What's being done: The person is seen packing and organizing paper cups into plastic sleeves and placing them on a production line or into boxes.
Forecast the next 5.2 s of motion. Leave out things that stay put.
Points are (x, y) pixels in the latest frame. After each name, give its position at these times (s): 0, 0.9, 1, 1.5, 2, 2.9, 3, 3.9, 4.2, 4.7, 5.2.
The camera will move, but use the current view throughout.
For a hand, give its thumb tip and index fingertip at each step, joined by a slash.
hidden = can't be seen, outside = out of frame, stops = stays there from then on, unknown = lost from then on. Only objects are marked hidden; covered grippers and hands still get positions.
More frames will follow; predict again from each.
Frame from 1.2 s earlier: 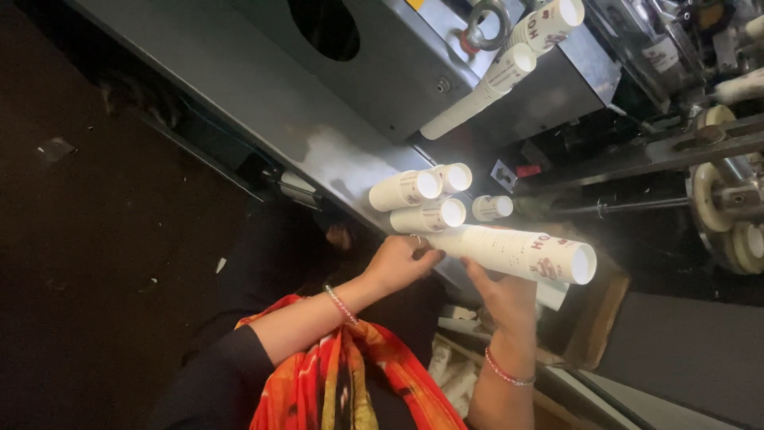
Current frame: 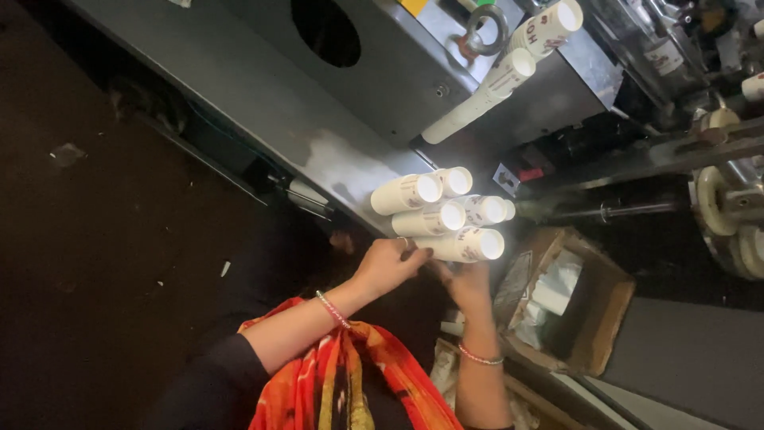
long stack of white printed paper cups: (461, 246) (490, 226) stops
short stack of white printed paper cups: (506, 209) (555, 214) (532, 211) (589, 150) (561, 47) hidden hidden hidden hidden hidden hidden
tall stack of white printed paper cups: (475, 103) (475, 103) (475, 103) (475, 103) (475, 103) (520, 114) (549, 135) (508, 274) (496, 258) (504, 265) (535, 299)
left hand: (428, 252)/(419, 258) (466, 263)/(443, 274) (469, 270)/(443, 275) (462, 276)/(457, 275) (466, 276)/(464, 267) (466, 274)/(465, 268) (462, 271)/(462, 270) (439, 275)/(430, 253) (423, 261)/(416, 260) (445, 267)/(432, 271) (421, 275)/(414, 275)
right hand: (432, 261)/(440, 244) (534, 220)/(560, 204) (517, 218)/(538, 204) (565, 161)/(605, 136) (526, 63)/(566, 39) (515, 112)/(557, 63) (540, 140)/(577, 87) (485, 284)/(508, 255) (473, 271)/(497, 242) (469, 275)/(493, 249) (490, 295)/(520, 272)

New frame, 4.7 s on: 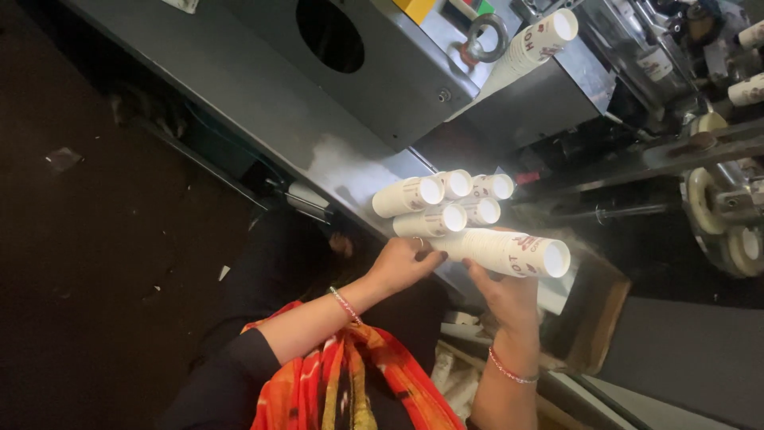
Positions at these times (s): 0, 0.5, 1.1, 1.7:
tall stack of white printed paper cups: (499, 251) (528, 282) (469, 264) (478, 265)
left hand: (442, 255)/(430, 261) (419, 265)/(412, 265) (436, 265)/(428, 268) (454, 275)/(443, 282)
right hand: (466, 262)/(489, 236) (486, 280)/(514, 258) (456, 281)/(466, 264) (481, 276)/(499, 252)

